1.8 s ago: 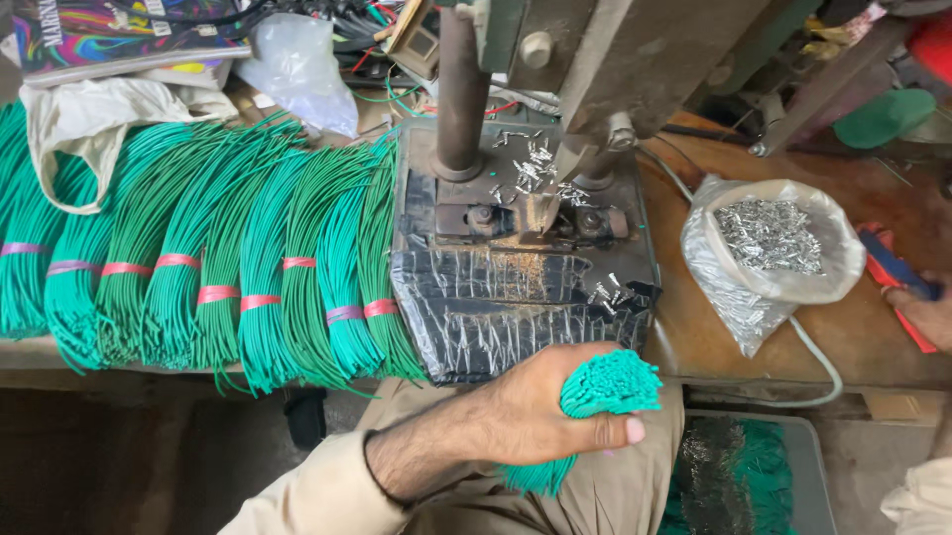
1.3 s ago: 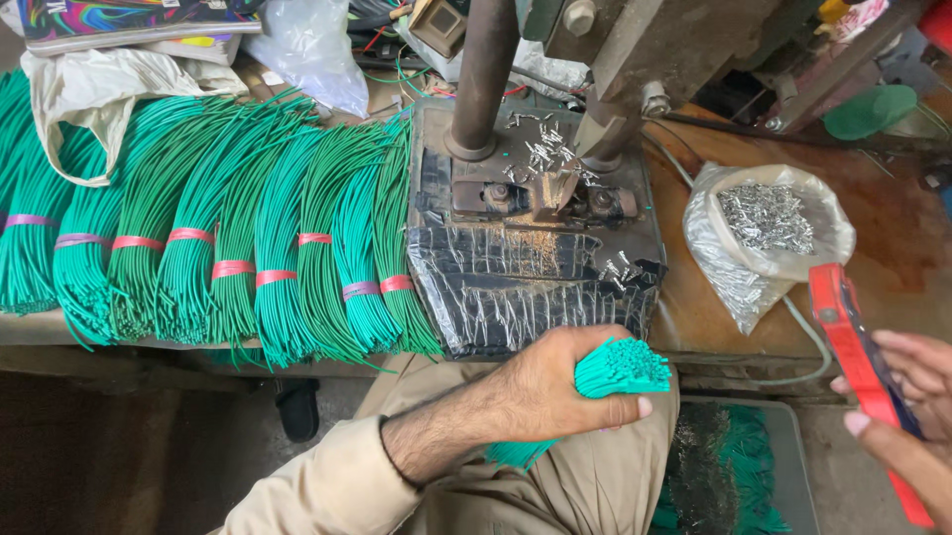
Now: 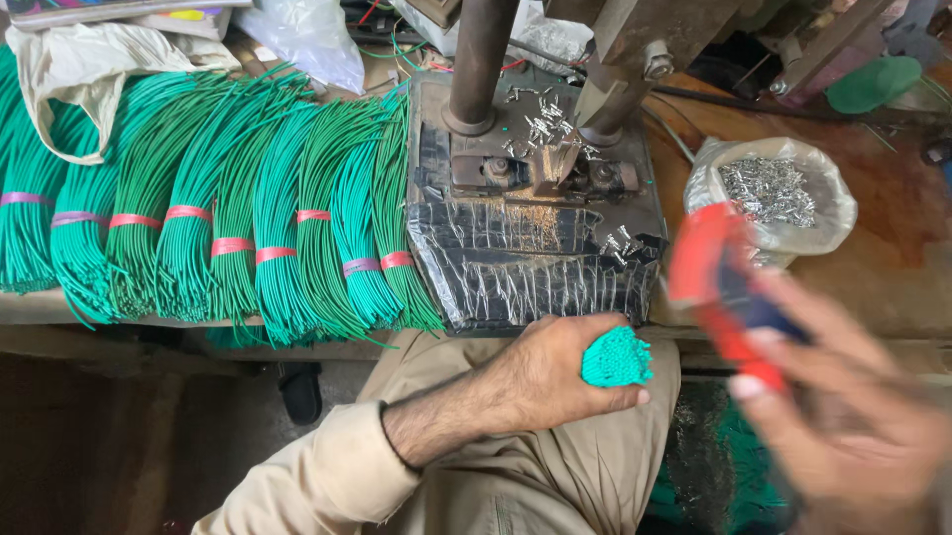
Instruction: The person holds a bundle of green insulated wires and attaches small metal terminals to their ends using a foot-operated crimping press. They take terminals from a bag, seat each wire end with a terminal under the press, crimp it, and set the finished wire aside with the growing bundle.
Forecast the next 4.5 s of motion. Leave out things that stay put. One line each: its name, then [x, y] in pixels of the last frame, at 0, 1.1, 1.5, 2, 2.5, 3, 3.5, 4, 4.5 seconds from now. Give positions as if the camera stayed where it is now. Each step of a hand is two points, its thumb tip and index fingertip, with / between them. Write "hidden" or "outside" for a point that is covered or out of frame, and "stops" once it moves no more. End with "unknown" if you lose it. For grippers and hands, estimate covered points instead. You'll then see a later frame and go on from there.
green wire bundle with purple tie: [613, 361] [583, 358] [608, 371] [611, 376] [613, 380] [602, 375] [622, 406] [634, 425] [599, 448]
red and blue wire stripper: [736, 305] [612, 322] [604, 322] [612, 338] [599, 332] [861, 264] [810, 284] stops
left hand: [635, 404]/[620, 366] [641, 379]/[636, 347] [644, 404]/[645, 352] [635, 399]/[638, 359] [649, 405]/[643, 367] [636, 416]/[622, 384] [674, 459]/[657, 423] [665, 457]/[657, 417] [638, 485]/[629, 449]
right hand: [710, 394]/[703, 346] [695, 385]/[685, 345] [672, 389]/[653, 353] [680, 389]/[661, 348] [687, 387]/[668, 351] [840, 271]/[861, 247] [608, 465]/[610, 361] [572, 390]/[581, 328] [520, 442]/[498, 375]

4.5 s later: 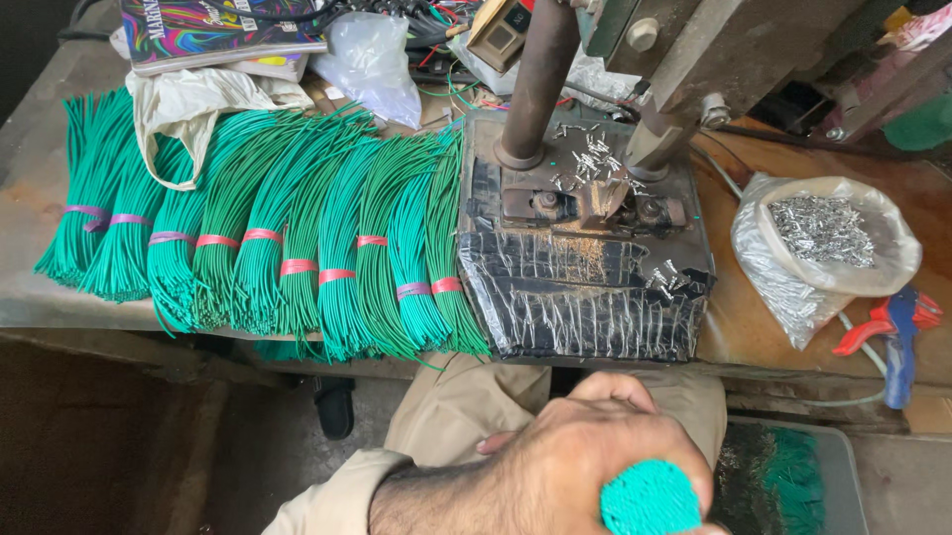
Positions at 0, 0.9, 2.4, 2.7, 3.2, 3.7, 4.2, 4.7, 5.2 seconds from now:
green wire bundle with purple tie: [649, 499] [443, 348] [468, 379] [505, 368] [530, 370] [560, 360] [574, 356] [572, 354] [585, 367]
red and blue wire stripper: [894, 333] [894, 333] [894, 333] [894, 333] [894, 333] [890, 316] [897, 366] [692, 321] [656, 308]
left hand: outside/[684, 504] [400, 267]/[393, 268] [455, 302]/[466, 237] [531, 355]/[530, 335] [586, 378]/[568, 363] [603, 403]/[583, 380] [594, 394]/[590, 354] [599, 379]/[597, 352] [607, 391]/[609, 362]
right hand: [562, 486]/[541, 413] [514, 424]/[518, 374] [517, 514]/[478, 473] [528, 457]/[524, 424] [534, 464]/[548, 410] [856, 318]/[927, 295] [842, 405]/[874, 343] [693, 391]/[711, 321] [679, 383]/[678, 331]

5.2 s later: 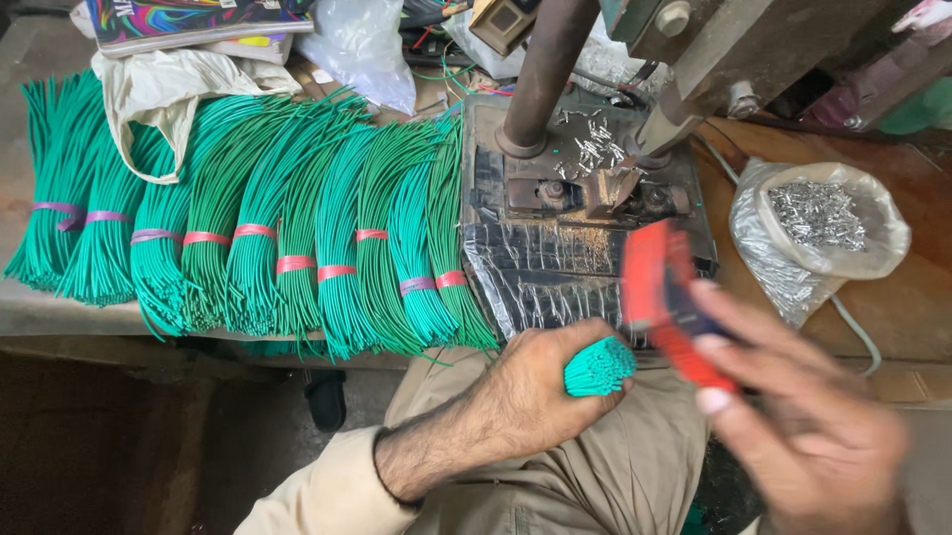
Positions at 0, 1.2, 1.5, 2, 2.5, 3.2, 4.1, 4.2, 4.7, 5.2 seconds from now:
green wire bundle with purple tie: [597, 367] [592, 388] [569, 411] [616, 396] [633, 393] [603, 403] [423, 356] [418, 342] [415, 235] [421, 233]
red and blue wire stripper: [677, 309] [653, 334] [633, 352] [620, 353] [676, 345] [844, 313] stops
left hand: [619, 391]/[620, 361] [637, 426]/[624, 397] [646, 407]/[638, 378] [670, 427]/[671, 385] [649, 427]/[651, 389] [665, 437]/[644, 413] [333, 278]/[335, 244] [242, 249]/[265, 208] [543, 298]/[562, 208] [557, 268]/[569, 236]
right hand: [696, 382]/[697, 332] [682, 409]/[661, 374] [710, 410]/[696, 375] [687, 421]/[668, 382] [725, 402]/[726, 374] [632, 501]/[586, 413] [509, 455]/[486, 408] [522, 453]/[487, 414] [536, 299]/[522, 257] [602, 290]/[621, 215]

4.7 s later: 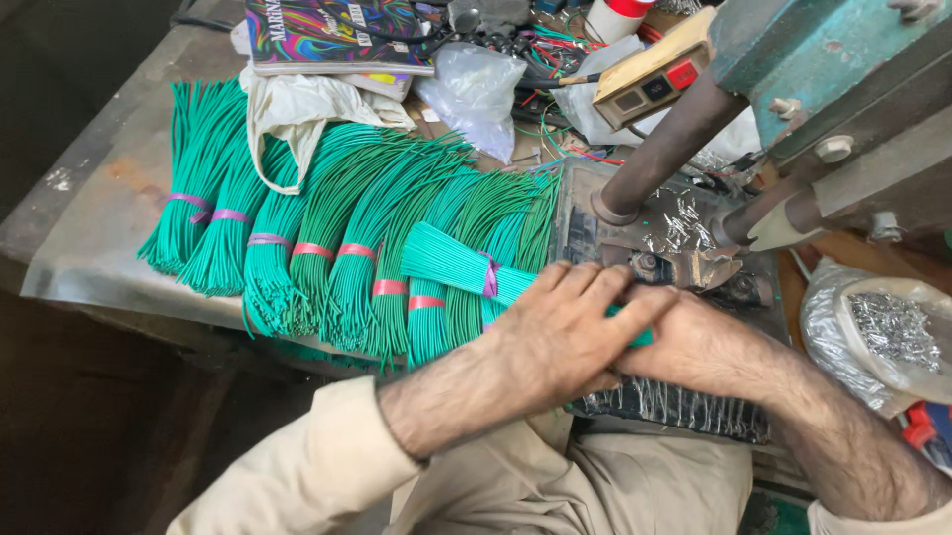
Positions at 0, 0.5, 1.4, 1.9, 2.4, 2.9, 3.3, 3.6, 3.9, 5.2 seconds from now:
green wire bundle with purple tie: [506, 284] [507, 281] [603, 308] [586, 290] [581, 288] [584, 289] [585, 289] [586, 290] [583, 290] [596, 278]
left hand: [630, 371]/[676, 293] [639, 341]/[653, 311] [679, 351]/[681, 327] [680, 315]/[679, 279] [680, 318]/[678, 284] [677, 318]/[673, 283] [680, 318]/[683, 283] [680, 320]/[681, 282] [688, 322]/[682, 289] [693, 272]/[687, 269]
right hand: [609, 365]/[598, 320] [682, 371]/[709, 300] [644, 337]/[711, 265] [775, 482]/[796, 399] [652, 449]/[659, 415] [650, 461]/[654, 438] [672, 456]/[672, 441] [693, 431]/[693, 422] [748, 417]/[748, 412] [768, 370]/[758, 355]

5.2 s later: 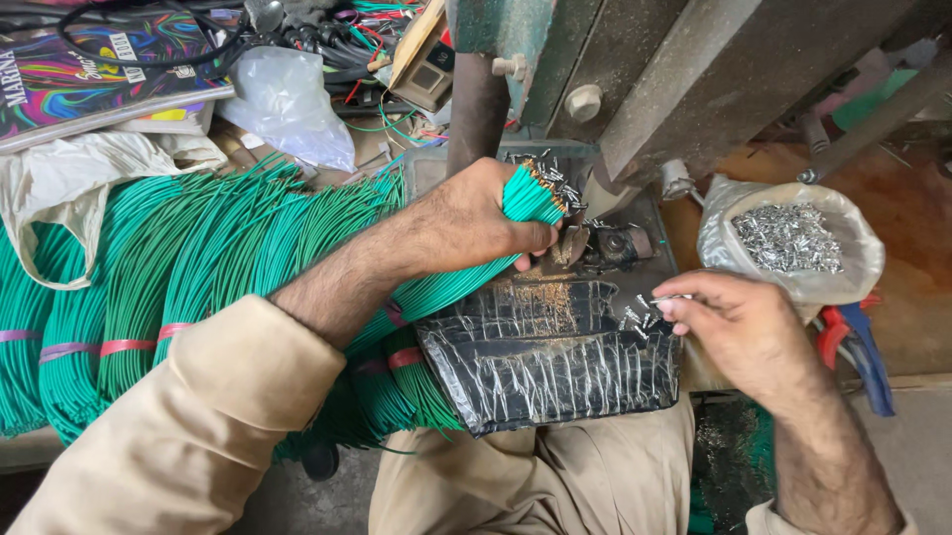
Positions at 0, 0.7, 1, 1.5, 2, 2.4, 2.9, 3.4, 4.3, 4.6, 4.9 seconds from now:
green wire bundle with purple tie: [454, 276] [474, 261] [475, 260] [478, 262] stops
right hand: [676, 310]/[664, 297] [641, 320]/[641, 309] [678, 291]/[681, 280] [615, 229]/[617, 216] [607, 233]/[606, 220] [605, 230]/[606, 223] [634, 285]/[638, 271] [622, 226]/[618, 214] [623, 251]/[622, 232] [642, 296]/[642, 284] [666, 270]/[664, 252]

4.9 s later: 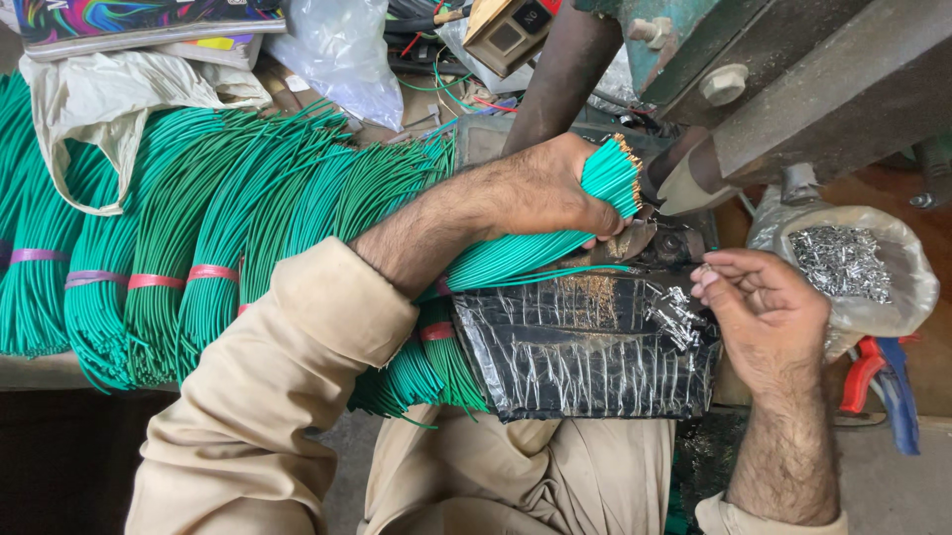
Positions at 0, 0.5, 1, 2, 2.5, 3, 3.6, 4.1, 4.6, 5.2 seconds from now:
right hand: [709, 278]/[710, 259] [666, 227]/[669, 216] [657, 229]/[661, 225] [692, 232]/[690, 221] [664, 231]/[665, 217] [682, 275]/[681, 257] [681, 293]/[676, 280] [685, 284]/[693, 262] [667, 231]/[671, 217] [660, 233]/[665, 217]

